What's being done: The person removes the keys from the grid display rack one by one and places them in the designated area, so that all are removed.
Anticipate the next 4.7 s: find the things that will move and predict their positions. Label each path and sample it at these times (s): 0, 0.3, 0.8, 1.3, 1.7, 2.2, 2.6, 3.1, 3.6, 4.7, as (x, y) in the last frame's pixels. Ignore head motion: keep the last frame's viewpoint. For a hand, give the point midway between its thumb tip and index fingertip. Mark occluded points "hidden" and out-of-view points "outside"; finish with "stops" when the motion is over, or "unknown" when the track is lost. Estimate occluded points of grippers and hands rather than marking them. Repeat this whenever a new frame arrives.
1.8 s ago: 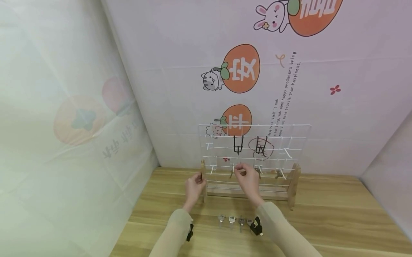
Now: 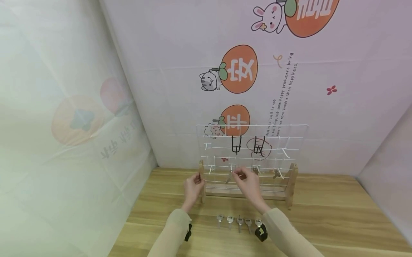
silver key: (229, 178) (231, 179) (236, 188) (251, 201) (261, 213) (269, 225) stops
right hand: (237, 174) (238, 176) (244, 185) (256, 197) (265, 207) (273, 218) (272, 219) stops

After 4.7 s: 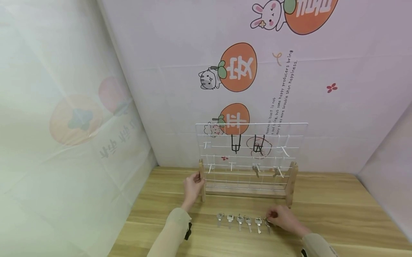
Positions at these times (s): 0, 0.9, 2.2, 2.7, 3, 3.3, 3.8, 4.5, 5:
silver key: (256, 170) (256, 170) (256, 170) (255, 170) (255, 171) (255, 172) (255, 174) (256, 177) (258, 179)
right hand: (271, 220) (272, 204) (263, 170) (262, 169) (262, 169) (263, 170) (262, 171) (264, 174) (266, 177)

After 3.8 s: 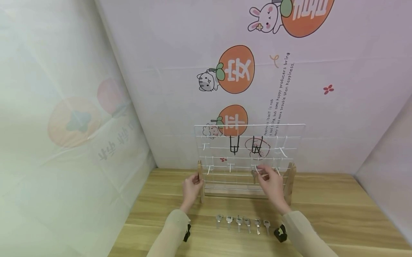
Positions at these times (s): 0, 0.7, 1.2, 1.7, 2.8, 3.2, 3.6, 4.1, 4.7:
silver key: (254, 175) (255, 178) (257, 180) (262, 191) (276, 222) (277, 224) stops
right hand: (261, 171) (262, 175) (264, 177) (269, 188) (284, 216) (283, 219) (282, 220) (283, 221) (284, 223)

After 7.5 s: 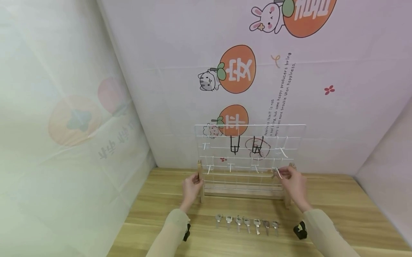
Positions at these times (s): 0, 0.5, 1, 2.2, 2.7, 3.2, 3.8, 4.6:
silver key: (274, 173) (274, 175) (276, 178) (283, 189) (287, 212) (288, 224) (287, 226) (286, 228)
right hand: (282, 173) (283, 174) (284, 176) (288, 185) (291, 205) (292, 216) (290, 220) (289, 221)

